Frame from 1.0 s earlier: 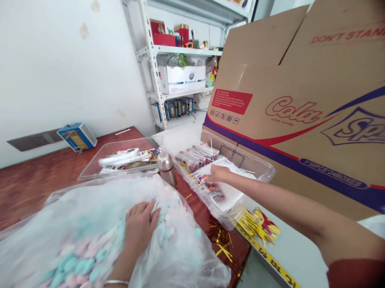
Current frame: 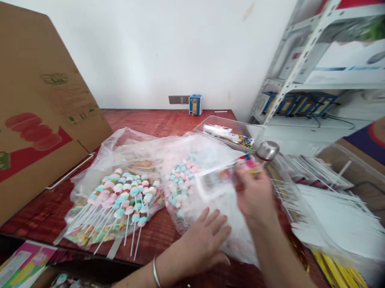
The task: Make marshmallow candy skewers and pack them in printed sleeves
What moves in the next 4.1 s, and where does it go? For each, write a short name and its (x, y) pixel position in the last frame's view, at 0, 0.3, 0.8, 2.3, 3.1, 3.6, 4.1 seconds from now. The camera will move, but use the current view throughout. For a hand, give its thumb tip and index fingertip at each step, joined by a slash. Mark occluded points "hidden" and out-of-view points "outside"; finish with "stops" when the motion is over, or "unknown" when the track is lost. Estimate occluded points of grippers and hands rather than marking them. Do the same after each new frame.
stack of printed candy sleeves: (226, 176) (194, 194) stops
printed candy sleeve: hidden hidden hidden (169, 204) (124, 241) (71, 248) (46, 254)
marshmallow candy skewer: hidden hidden hidden hidden hidden (137, 191) (122, 189)
large plastic bag of marshmallows: (205, 188) (219, 182) stops
left hand: (230, 260)/(236, 234) (194, 216)/(199, 202) (206, 213)/(211, 210) (167, 197)/(168, 199) (125, 229)/(124, 231) (73, 239)/(75, 244) (45, 245)/(55, 249)
right hand: (239, 166)/(239, 166) (203, 187)/(207, 184) (212, 186)/(208, 182) (185, 216)/(192, 205) (160, 225)/(158, 235) (143, 199)/(145, 202) (116, 196)/(118, 200)

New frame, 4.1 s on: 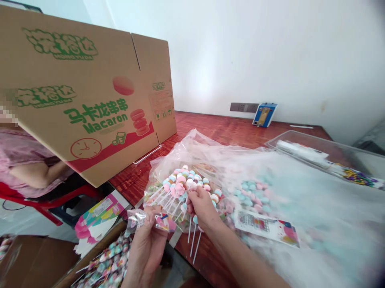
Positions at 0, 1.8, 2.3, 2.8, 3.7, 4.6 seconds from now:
printed candy sleeve: (152, 220) (248, 204) (251, 206) (255, 202) (260, 197) (261, 194)
marshmallow candy skewer: (192, 186) hidden hidden (284, 241) (275, 229) (275, 226)
left hand: (154, 213)/(154, 218) (252, 197)/(246, 201) (255, 198)/(249, 202) (263, 195)/(263, 198) (262, 192)/(271, 199) (264, 194)/(274, 202)

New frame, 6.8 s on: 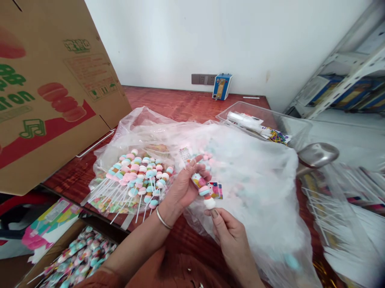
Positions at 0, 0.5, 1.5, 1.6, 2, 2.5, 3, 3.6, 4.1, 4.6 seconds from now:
printed candy sleeve: (192, 166) (196, 170) (197, 173) (197, 173) (201, 170) (196, 170) (199, 173) (199, 171) (203, 165) (199, 172)
marshmallow candy skewer: (204, 190) (206, 189) (204, 189) (205, 189) (206, 189) (207, 190) (207, 189) (210, 190) (217, 188) (213, 191)
left hand: (197, 162)/(202, 158) (200, 166)/(207, 171) (200, 160)/(202, 165) (200, 159)/(203, 164) (202, 160)/(209, 167) (201, 162)/(206, 163) (196, 159)/(206, 166) (200, 163)/(204, 169) (220, 176)/(215, 169) (201, 166)/(211, 171)
right hand: (213, 212)/(207, 220) (218, 219)/(211, 214) (217, 215)/(218, 206) (217, 218)/(214, 211) (215, 212)/(209, 221) (220, 211)/(214, 222) (219, 220)/(215, 215) (226, 222)/(220, 217) (230, 220)/(223, 218) (230, 222)/(224, 221)

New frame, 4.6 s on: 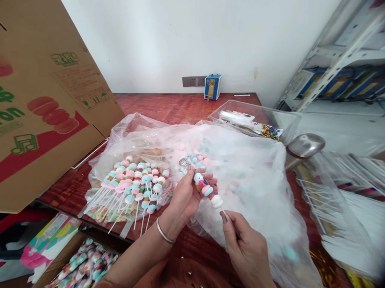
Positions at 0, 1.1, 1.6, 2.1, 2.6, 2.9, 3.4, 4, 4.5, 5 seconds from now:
printed candy sleeve: (192, 172) (192, 171) (192, 173) (195, 168) (195, 171) (193, 167) (190, 170) (190, 170) (190, 164) (191, 170)
marshmallow candy skewer: (208, 190) (203, 192) (205, 192) (205, 191) (205, 187) (204, 185) (203, 188) (200, 190) (202, 184) (202, 187)
left hand: (194, 167)/(204, 171) (197, 162)/(202, 172) (197, 164)/(205, 178) (203, 167)/(210, 183) (193, 162)/(201, 174) (198, 165)/(207, 169) (191, 165)/(195, 174) (195, 164)/(200, 173) (196, 169)/(202, 165) (196, 161)/(198, 170)
right hand: (225, 219)/(220, 219) (220, 222)/(213, 221) (219, 223)/(216, 216) (215, 222)/(210, 216) (220, 206)/(211, 212) (216, 213)/(212, 207) (217, 214)/(212, 210) (211, 217)/(209, 210) (216, 205)/(208, 216) (215, 210)/(213, 207)

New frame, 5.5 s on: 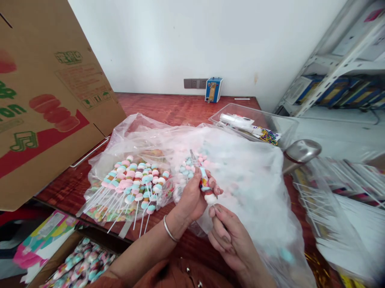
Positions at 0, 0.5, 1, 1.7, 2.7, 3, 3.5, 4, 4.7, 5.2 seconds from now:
printed candy sleeve: (199, 169) (192, 169) (197, 174) (204, 174) (205, 178) (207, 182) (216, 196) (233, 209) (249, 179) (243, 206)
marshmallow candy skewer: (206, 185) (201, 184) (202, 185) (204, 174) (205, 178) (207, 182) (216, 195) (233, 207) (250, 177) (244, 203)
left hand: (200, 167)/(211, 177) (196, 155)/(198, 160) (201, 159)/(203, 163) (215, 172)/(216, 176) (222, 196)/(222, 199) (224, 207)/(222, 212) (225, 222)/(225, 224) (243, 244)/(237, 234) (254, 199)/(249, 195) (246, 233)/(244, 230)
right hand: (214, 207)/(210, 216) (214, 215)/(209, 212) (215, 213)/(210, 213) (215, 201)/(210, 200) (222, 205)/(219, 217) (226, 209)/(222, 205) (227, 231)/(224, 242) (247, 251)/(228, 255) outside/(324, 275) outside

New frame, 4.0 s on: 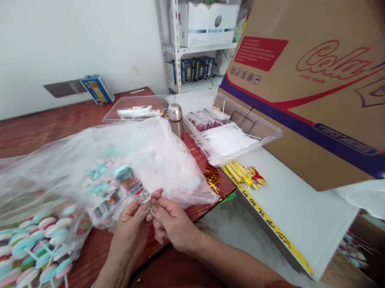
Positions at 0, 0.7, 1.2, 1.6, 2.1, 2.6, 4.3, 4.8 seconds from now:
printed candy sleeve: (133, 184) (149, 152) (143, 175) (149, 189) (145, 174) (132, 164) outside hidden
marshmallow candy skewer: (132, 182) (149, 150) (142, 173) (150, 188) (146, 173) (132, 161) outside hidden
gold twist tie: hidden hidden hidden (194, 171) (136, 191) (127, 184) hidden hidden
left hand: (152, 202)/(153, 199) (159, 164)/(159, 164) (152, 192)/(154, 192) (123, 203)/(134, 201) (123, 198)/(129, 186) (125, 180)/(130, 187) (90, 249)/(112, 213) outside
right hand: (151, 205)/(144, 221) (223, 182)/(215, 175) (210, 201)/(210, 206) (194, 189)/(194, 192) (140, 195)/(142, 202) (136, 185)/(137, 179) unknown

